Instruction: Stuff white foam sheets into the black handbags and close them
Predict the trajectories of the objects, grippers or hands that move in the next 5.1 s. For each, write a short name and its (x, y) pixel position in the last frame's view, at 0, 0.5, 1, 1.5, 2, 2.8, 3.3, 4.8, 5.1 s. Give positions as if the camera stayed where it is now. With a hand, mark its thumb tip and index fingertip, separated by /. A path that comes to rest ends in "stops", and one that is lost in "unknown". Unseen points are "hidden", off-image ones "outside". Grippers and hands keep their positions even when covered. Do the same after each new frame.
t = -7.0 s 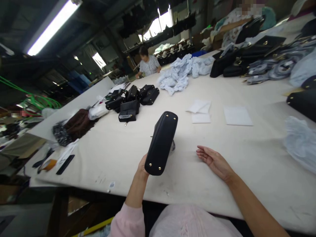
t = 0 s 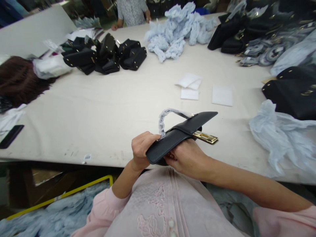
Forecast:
black handbag with gold clasp: (178, 137) (171, 142) (166, 132) (165, 133) (164, 131) (173, 131) hidden (169, 134) (167, 136)
white foam sheet: (223, 95) (223, 95) (223, 95) (223, 95) (223, 95) (223, 95) (218, 94) (188, 151) (186, 140)
left hand: (160, 143)/(162, 140) (155, 139)/(154, 138) (147, 131)/(141, 144) (147, 133)/(145, 140) (165, 140)/(172, 135) (175, 137)/(178, 130) unknown
right hand: (167, 154)/(166, 154) (185, 129)/(184, 131) (191, 133)/(182, 130) (185, 135)/(171, 123) (183, 135)/(176, 135) (212, 122)/(204, 121) (224, 87)/(226, 88) (192, 159)/(172, 158) (193, 145)/(178, 147)

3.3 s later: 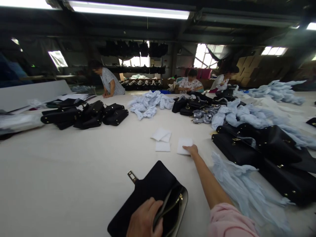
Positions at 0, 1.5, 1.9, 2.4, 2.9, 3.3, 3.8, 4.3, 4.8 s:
black handbag with gold clasp: hidden (138, 203) (136, 207) (140, 211) (141, 210) (133, 205) (134, 205) (135, 206) (136, 204)
white foam sheet: (184, 146) (160, 227) (159, 208) (160, 227) (159, 234) (149, 218) (146, 220) (147, 215) (146, 216)
right hand: (185, 142)/(187, 143) outside (162, 216)/(148, 223) (164, 222)/(163, 233) (154, 229)/(155, 234) (151, 217)/(147, 217) (150, 211)/(153, 214) (147, 218)/(149, 219) (146, 216)/(148, 218)

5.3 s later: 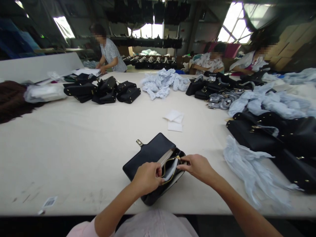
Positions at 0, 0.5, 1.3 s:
black handbag with gold clasp: (155, 167) (152, 161) (165, 175)
white foam sheet: (170, 171) (172, 164) hidden
left hand: (161, 180)/(159, 178) (167, 173)/(173, 164) (186, 178)/(188, 179)
right hand: (178, 165)/(180, 163) (180, 161)/(184, 170) (191, 182)/(193, 193)

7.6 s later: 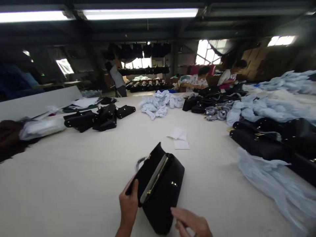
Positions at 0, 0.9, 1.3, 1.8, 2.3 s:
black handbag with gold clasp: (160, 188) (180, 191) (181, 192) (177, 199) (174, 195)
left hand: (138, 180)/(138, 178) (160, 188)/(159, 185) (158, 187)/(156, 183) (154, 188)/(153, 186) (145, 193)/(137, 189)

